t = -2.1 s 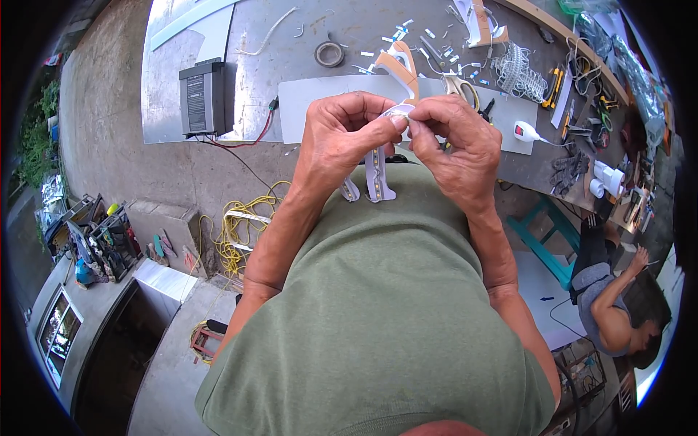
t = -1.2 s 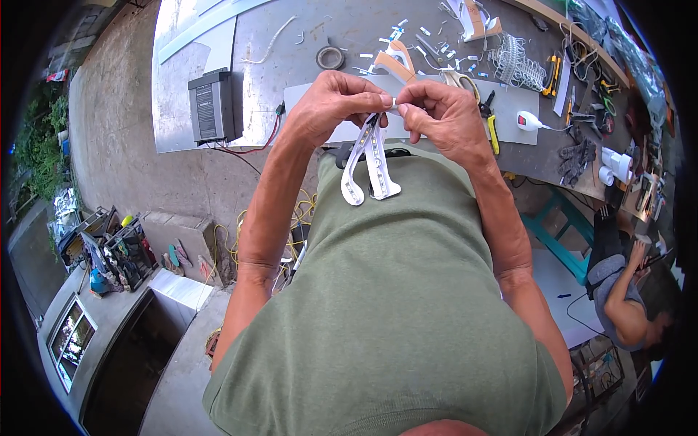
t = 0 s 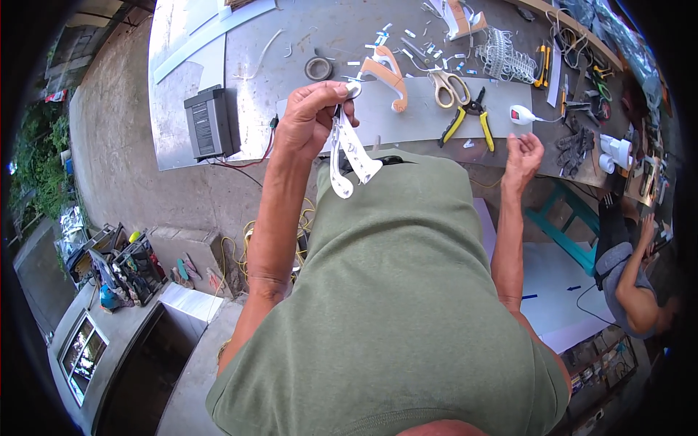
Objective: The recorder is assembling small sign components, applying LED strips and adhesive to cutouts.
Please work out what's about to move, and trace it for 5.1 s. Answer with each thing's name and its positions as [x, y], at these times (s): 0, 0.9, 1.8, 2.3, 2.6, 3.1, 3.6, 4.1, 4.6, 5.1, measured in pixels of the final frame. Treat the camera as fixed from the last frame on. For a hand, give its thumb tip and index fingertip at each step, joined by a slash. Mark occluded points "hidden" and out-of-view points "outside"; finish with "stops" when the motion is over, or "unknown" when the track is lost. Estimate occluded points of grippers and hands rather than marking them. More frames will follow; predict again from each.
white letter cutout with LED strips: [345, 134] [371, 141] [377, 149] stops
white glue bottle with thin nozzle: [521, 114] [500, 105] [489, 105] [485, 104] [481, 106] [478, 106] stops
left hand: [341, 92]/[351, 93] [359, 100]/[370, 102] [368, 111]/[373, 112] [368, 112]/[371, 114] stops
right hand: [511, 134]/[526, 133] [491, 112]/[504, 93] [500, 114]/[495, 90] [500, 114]/[489, 88] [496, 114]/[483, 91] stops

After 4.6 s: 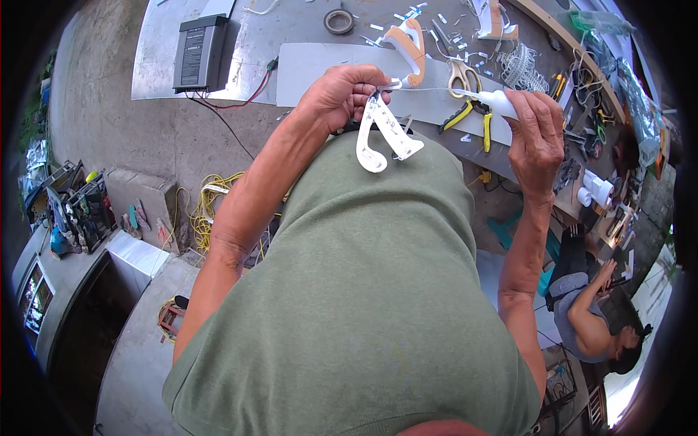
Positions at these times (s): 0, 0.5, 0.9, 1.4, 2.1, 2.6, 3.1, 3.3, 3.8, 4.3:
white letter cutout with LED strips: [382, 116] [380, 116] [378, 116] [374, 117] [364, 108] [370, 107] [384, 117] [388, 119] [394, 122] [398, 120]
white glue bottle with thin nozzle: [501, 102] [502, 105] [503, 105] [505, 109] [535, 126] [539, 147] [550, 148] stops
left hand: [384, 78]/[384, 82] [382, 78]/[383, 83] [382, 77]/[382, 83] [375, 82]/[377, 85] [371, 63]/[373, 67] [379, 64]/[381, 68] [404, 74]/[401, 79] [409, 81]/[407, 83] [415, 84]/[412, 86] [414, 71]/[416, 81]
right hand: [512, 116]/[508, 90] [511, 117]/[509, 91] [513, 119]/[512, 94] [513, 120]/[513, 96] [528, 128]/[538, 122] [532, 143]/[543, 151] [468, 102]/[459, 87] [437, 87]/[429, 74] [429, 85]/[423, 76] [433, 82]/[428, 76]

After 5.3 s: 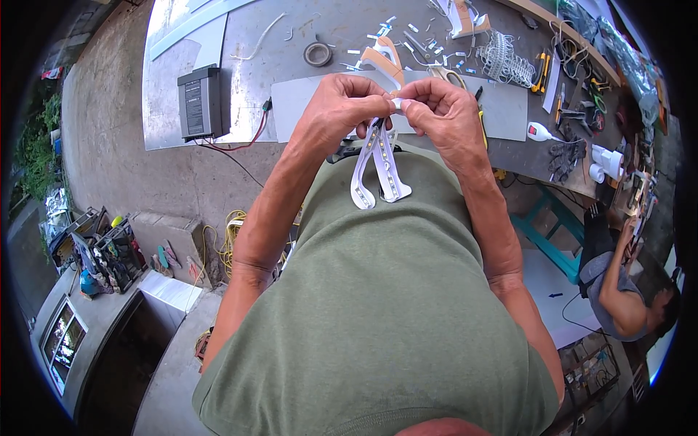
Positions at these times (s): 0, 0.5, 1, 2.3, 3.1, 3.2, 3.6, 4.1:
right hand: [403, 105]/[399, 97] [411, 101]/[402, 98] [402, 98]/[401, 106] [405, 91]/[403, 99] [413, 90]/[407, 97] [413, 90]/[407, 98] [407, 93]/[405, 97] [405, 94]/[402, 100]

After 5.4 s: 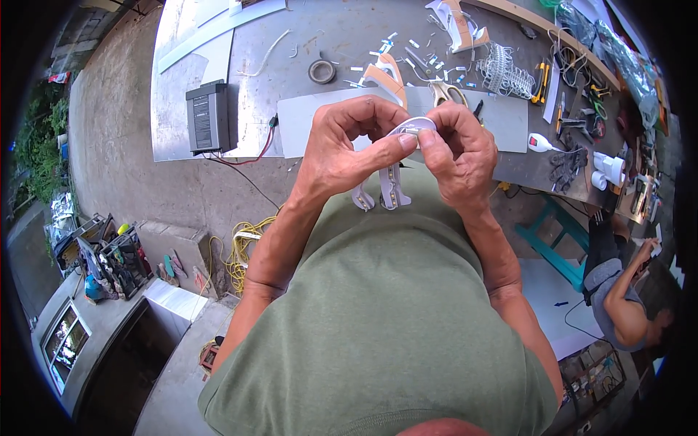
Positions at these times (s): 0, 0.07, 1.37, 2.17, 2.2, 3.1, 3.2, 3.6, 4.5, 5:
white letter cutout with LED strips: [389, 169] [390, 170] [382, 148] [360, 149] [358, 152] [328, 185] [327, 185] [325, 179] [339, 174] [350, 172]
left hand: [413, 143]/[409, 128] [413, 141]/[408, 127] [396, 108]/[394, 111] [377, 115]/[379, 117] [374, 117]/[376, 120] [325, 153]/[337, 153] [325, 160]/[336, 156] [320, 156]/[329, 144] [339, 156]/[344, 133] [354, 152]/[358, 131]
right hand: [421, 132]/[425, 131] [420, 131]/[424, 130] [410, 102]/[410, 110] [394, 110]/[396, 116] [391, 113]/[392, 120] [353, 148]/[354, 154] [351, 150]/[352, 156] [358, 137]/[345, 152] [362, 149]/[371, 133] [372, 138]/[378, 128]

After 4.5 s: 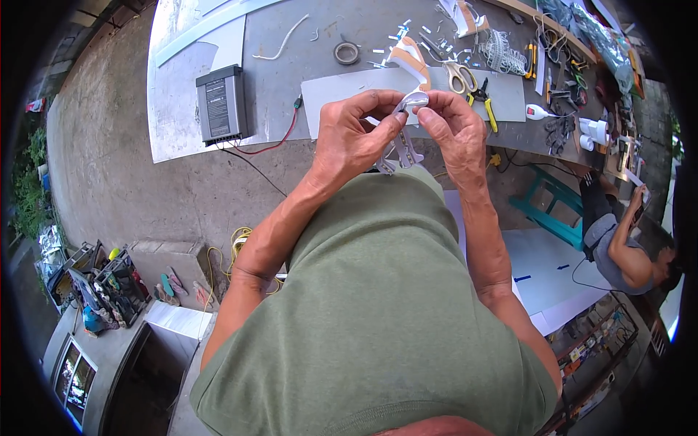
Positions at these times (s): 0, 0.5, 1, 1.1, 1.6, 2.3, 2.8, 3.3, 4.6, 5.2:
white letter cutout with LED strips: [400, 136] [411, 133] [416, 125] [416, 124] [416, 123] [423, 126] [417, 106] [412, 103] [414, 80] [412, 82]
left hand: [403, 118]/[402, 99] [420, 112]/[416, 96] [423, 99]/[419, 91] [424, 98]/[419, 90] [426, 98]/[420, 88] [430, 102]/[426, 96] [409, 65]/[413, 75] [399, 65]/[403, 76] [421, 60]/[419, 46] [420, 62]/[418, 48]
right hand: [424, 111]/[423, 100] [429, 102]/[428, 95] [438, 98]/[434, 89] [439, 98]/[434, 88] [437, 95]/[433, 87] [439, 98]/[435, 93] [426, 68]/[423, 76] [416, 70]/[416, 77] [436, 53]/[436, 55] [433, 56]/[435, 59]

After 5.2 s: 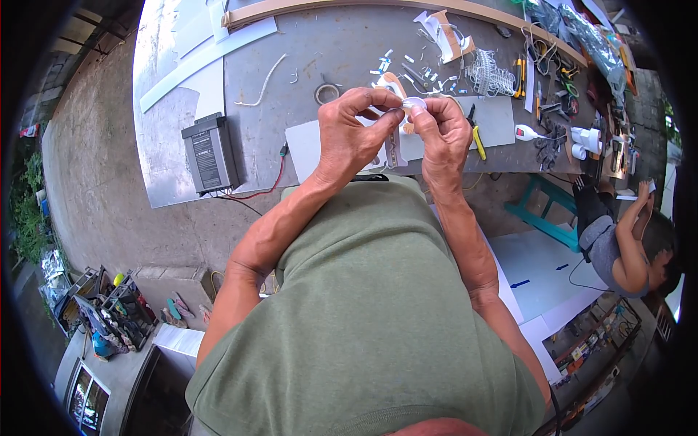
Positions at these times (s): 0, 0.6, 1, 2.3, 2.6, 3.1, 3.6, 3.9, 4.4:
white letter cutout with LED strips: [393, 138] [393, 138] [391, 137] [389, 137] [390, 139] [391, 140] [383, 135] [382, 137] [375, 125]
left hand: [400, 116]/[398, 100] [395, 115]/[393, 104] [395, 113]/[396, 98] [395, 113]/[395, 102] [396, 114]/[396, 103] [399, 114]/[396, 106] [390, 106]/[385, 89] [392, 107]/[388, 90] [373, 90]/[374, 73]
right hand: [414, 108]/[416, 108] [415, 107]/[416, 107] [417, 105]/[416, 104] [412, 106]/[412, 105] [412, 106]/[413, 106] [413, 107]/[413, 106] [405, 110]/[403, 103] [408, 109]/[403, 102] [402, 122]/[380, 125]

